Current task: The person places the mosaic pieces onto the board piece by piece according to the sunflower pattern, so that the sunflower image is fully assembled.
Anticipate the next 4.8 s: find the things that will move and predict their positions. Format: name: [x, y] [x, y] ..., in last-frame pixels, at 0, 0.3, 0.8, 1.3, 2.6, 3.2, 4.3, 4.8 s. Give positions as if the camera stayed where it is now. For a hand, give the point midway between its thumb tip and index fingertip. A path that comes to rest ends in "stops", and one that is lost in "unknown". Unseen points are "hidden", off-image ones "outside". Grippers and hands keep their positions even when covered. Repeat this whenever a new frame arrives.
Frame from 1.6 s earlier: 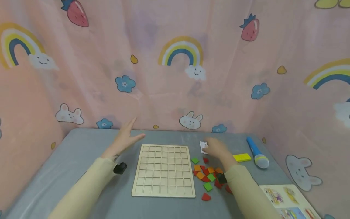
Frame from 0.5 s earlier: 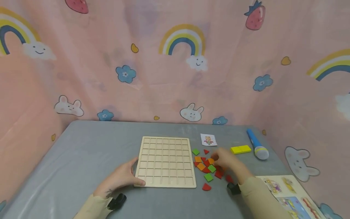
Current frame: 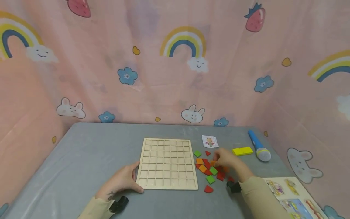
orange square tile: [213, 163] [196, 148] [169, 146] stops
red triangle tile: [205, 161] [205, 161] hidden hidden [205, 162] [185, 144] [160, 148] [160, 147]
right hand: [218, 162] [201, 149] [175, 144] [173, 145] [208, 160] [191, 144] [165, 146] [171, 138]

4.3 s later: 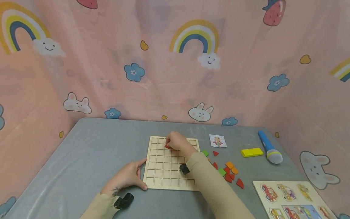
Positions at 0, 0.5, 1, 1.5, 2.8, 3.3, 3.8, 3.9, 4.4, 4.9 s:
red triangle tile: [215, 153] [215, 153] [215, 154] [214, 154] [180, 147] stops
orange round tile: [235, 170] [235, 170] [235, 170] [235, 170] [235, 170] [235, 170] [235, 170] [235, 170] [228, 166] [177, 152]
right hand: [172, 145] [179, 137] [217, 152] [218, 154] [185, 146] [204, 141] [241, 165] [242, 169] [229, 161] [184, 150]

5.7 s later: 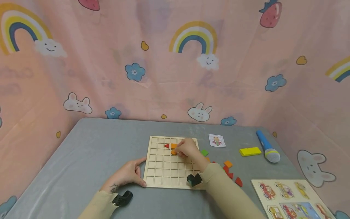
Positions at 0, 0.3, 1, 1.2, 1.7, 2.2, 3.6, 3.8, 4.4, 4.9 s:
orange square tile: [206, 160] [206, 160] [206, 160] [207, 160] [178, 146] [166, 150] stops
orange square tile: [228, 164] [228, 164] [228, 164] [228, 164] [228, 164] [228, 164] [228, 164] [226, 159] [181, 151] [181, 153]
right hand: [181, 149] [197, 142] [212, 160] [212, 161] [185, 146] [172, 148] [233, 163] [229, 159] [188, 149] [185, 150]

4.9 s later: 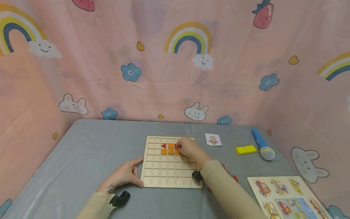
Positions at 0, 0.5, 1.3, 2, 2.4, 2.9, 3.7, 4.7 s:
orange square tile: hidden hidden [204, 167] [184, 151] [170, 156] stops
red triangle tile: [201, 164] [201, 164] [201, 164] [201, 164] hidden hidden [200, 163] [177, 156]
right hand: [181, 150] [180, 148] [209, 167] [189, 151] [176, 155] [174, 156] [204, 165] [184, 155]

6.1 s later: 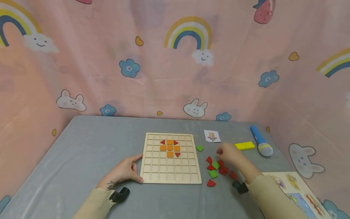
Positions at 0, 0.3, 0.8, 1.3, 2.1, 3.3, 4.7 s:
red triangle tile: [226, 170] [226, 170] [224, 168] [184, 147] [163, 154] stops
green square tile: [200, 148] [200, 148] [200, 148] [200, 148] [200, 148] [199, 147] [170, 161]
right hand: [222, 156] [233, 168] [230, 166] [189, 147] [168, 154] [200, 143] [174, 160]

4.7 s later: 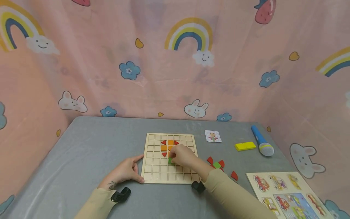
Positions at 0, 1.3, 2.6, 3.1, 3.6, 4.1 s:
green square tile: [217, 165] [217, 166] [172, 169] stops
green square tile: [214, 175] [214, 175] [214, 175] [214, 175] [213, 172] [187, 172]
right hand: [175, 160] [221, 165] [178, 164] [214, 163] [217, 173] [192, 171]

